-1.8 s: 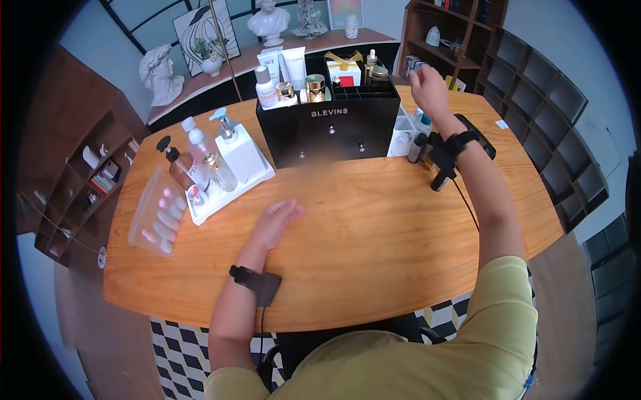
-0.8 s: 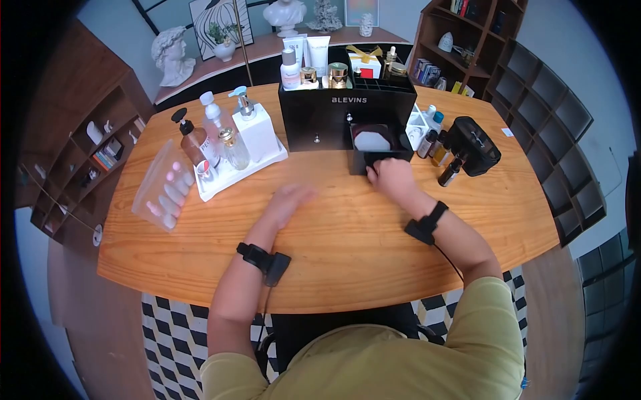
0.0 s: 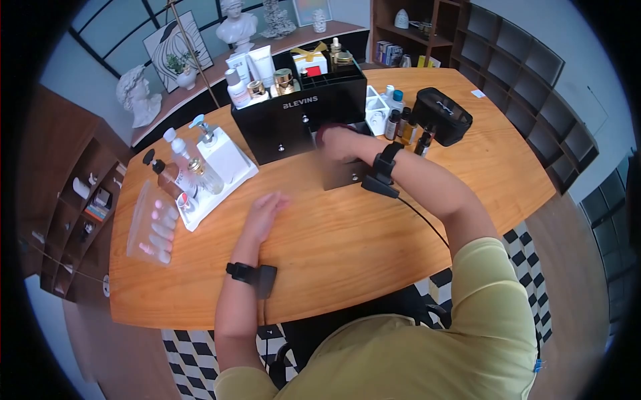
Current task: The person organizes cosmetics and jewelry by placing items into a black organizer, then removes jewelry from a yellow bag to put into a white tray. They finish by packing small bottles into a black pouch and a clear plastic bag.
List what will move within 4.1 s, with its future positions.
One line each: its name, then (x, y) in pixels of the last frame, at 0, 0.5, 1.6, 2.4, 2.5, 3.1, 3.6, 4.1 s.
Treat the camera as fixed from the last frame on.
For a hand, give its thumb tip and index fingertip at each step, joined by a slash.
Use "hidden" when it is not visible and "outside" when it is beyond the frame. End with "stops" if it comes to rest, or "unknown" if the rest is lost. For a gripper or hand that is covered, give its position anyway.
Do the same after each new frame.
black organizer drawer with crystal knob: (347, 166) (347, 166) (338, 133) stops
dark red headband: (324, 131) (430, 57) (440, 103) stops
black organizer drawer with crystal knob: (281, 147) (281, 147) (281, 147) (292, 172) (281, 146) stops
red fabric hair bow: hidden hidden hidden (272, 167) (272, 167) (278, 163) (271, 134) (442, 94)
left hand: (277, 193)/(285, 197) (277, 192)/(285, 197) (279, 193)/(286, 198) (286, 200)/(293, 213) (287, 201)/(294, 216) (288, 200)/(295, 209) stops
right hand: (325, 154)/(332, 155) (431, 84)/(435, 80) (332, 146)/(334, 136) (287, 204)/(293, 198) (281, 194)/(286, 188) (281, 158)/(282, 155) (288, 127)/(283, 123) (453, 84)/(452, 84)

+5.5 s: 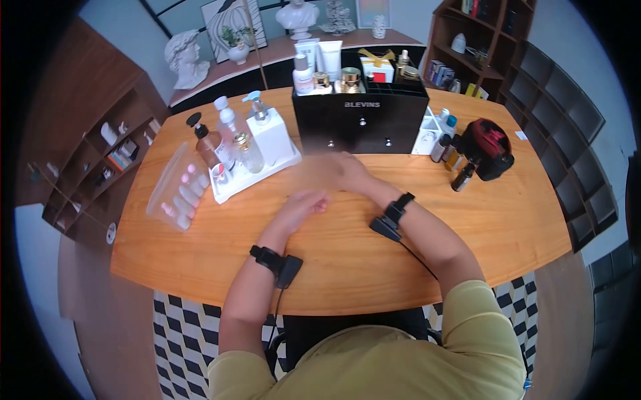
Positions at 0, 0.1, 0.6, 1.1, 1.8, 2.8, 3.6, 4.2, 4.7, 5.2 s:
large square gold cream jar: (351, 87) (351, 87) (351, 87) (351, 87) (352, 82) (352, 81) (392, 72) (443, 168) stops
small round gold jar: (351, 74) (351, 74) (351, 74) (351, 74) (350, 71) (350, 72) (390, 59) hidden hidden (416, 173)
left hand: (321, 190)/(327, 198) (322, 190)/(328, 198) (331, 197)/(333, 205) (346, 139)/(342, 136) (346, 92)/(353, 79) (346, 92)/(355, 79) (386, 80)/(390, 63) (444, 177)/(438, 156) (425, 185)/(415, 168) (408, 58)/(392, 51)
right hand: (328, 175)/(327, 155) (336, 186)/(338, 180) (371, 227)/(387, 236) (375, 226)/(387, 234) stops

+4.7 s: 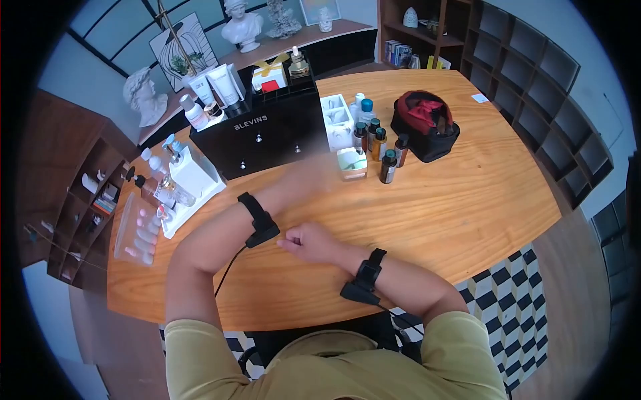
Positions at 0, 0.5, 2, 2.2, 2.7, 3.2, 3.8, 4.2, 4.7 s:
square gold dropper bottle: (297, 61) (297, 62) (369, 173) (330, 171) (314, 187) (324, 181) (322, 183) (314, 186) (326, 177)
left hand: (336, 188)/(323, 172) (302, 53)/(285, 51) (360, 153)/(353, 154) (309, 160)/(306, 160) (296, 168)/(291, 163) (315, 163)/(308, 166) (315, 158)/(298, 174) (311, 160)/(298, 178) (324, 153)/(305, 166)
right hand: (280, 243)/(297, 249) (282, 243)/(298, 247) (288, 219)/(298, 208) (298, 204)/(316, 183) (300, 200)/(312, 182) (310, 188)/(317, 180) (307, 191)/(316, 181) (317, 183)/(310, 187) (325, 177)/(316, 173)

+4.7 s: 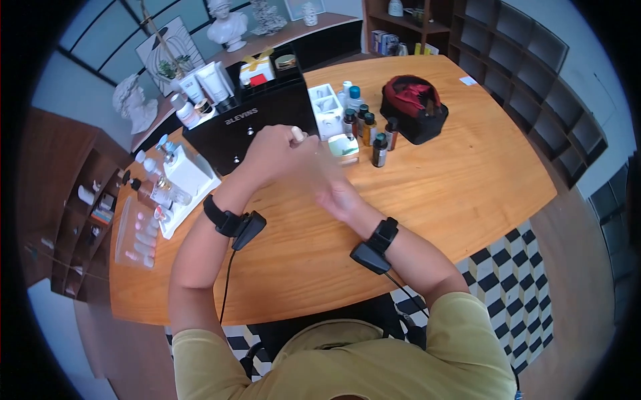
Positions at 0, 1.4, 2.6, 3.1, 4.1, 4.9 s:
square gold dropper bottle: (319, 162) (405, 151) stops
dark jar with round gold lid: (286, 63) (284, 58) (375, 170) stops
left hand: (315, 138)/(297, 152) (284, 61)/(278, 50) (310, 67)/(306, 64) (286, 73)/(288, 67) (340, 166)/(337, 158) (261, 58)/(240, 68)
right hand: (317, 162)/(309, 159) (281, 213)/(283, 214) (280, 223)/(285, 222) stops

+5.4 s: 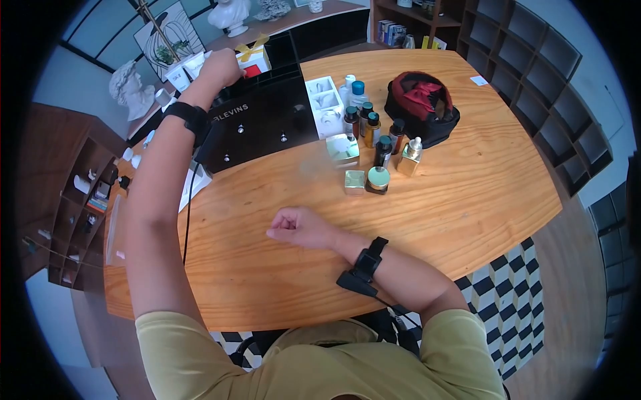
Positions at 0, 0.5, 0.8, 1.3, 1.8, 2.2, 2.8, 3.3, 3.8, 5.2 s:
small dark dropper bottle: hidden (248, 50) (359, 139) (369, 160) stops
small white bottle with silver cap: (164, 100) (164, 100) (164, 100) (164, 100) (168, 107) (170, 110) (170, 111) (305, 143) (315, 144) (315, 144)
left hand: (243, 73)/(228, 69) (250, 45)/(235, 48) (357, 132)/(349, 126) (371, 150)/(362, 139) (194, 106)/(202, 91) (188, 85)/(172, 78) (180, 85)/(166, 93) (320, 134)/(305, 129) (232, 79)/(221, 73) (200, 117)/(184, 112)

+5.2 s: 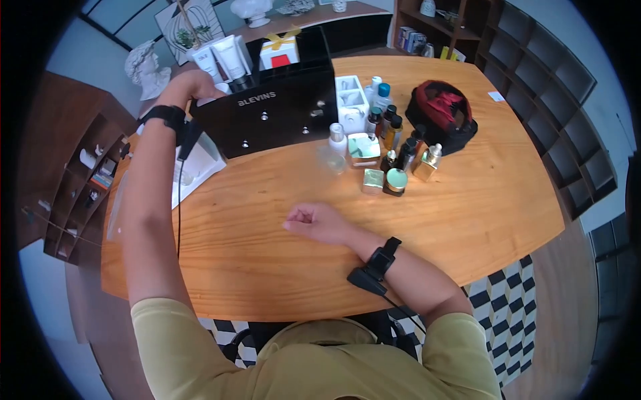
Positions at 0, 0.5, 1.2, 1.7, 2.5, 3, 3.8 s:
round white cream tub: (209, 96) (236, 59) (346, 190) stops
pair of white cosmetic tubes: (219, 60) (219, 60) (219, 60) (225, 62) (207, 56) (294, 188) (303, 188)
left hand: (224, 100)/(207, 93) (250, 77)/(224, 48) (314, 96)/(299, 73) (224, 43)/(216, 41) (194, 31)/(187, 36) (282, 157)/(277, 170) (236, 54)/(228, 33)
right hand: (286, 227)/(290, 226) (284, 227)/(290, 228) (284, 239)/(293, 236) (284, 237)/(291, 233) (284, 237)/(292, 234) (280, 254)/(289, 250) (283, 247)/(291, 244)

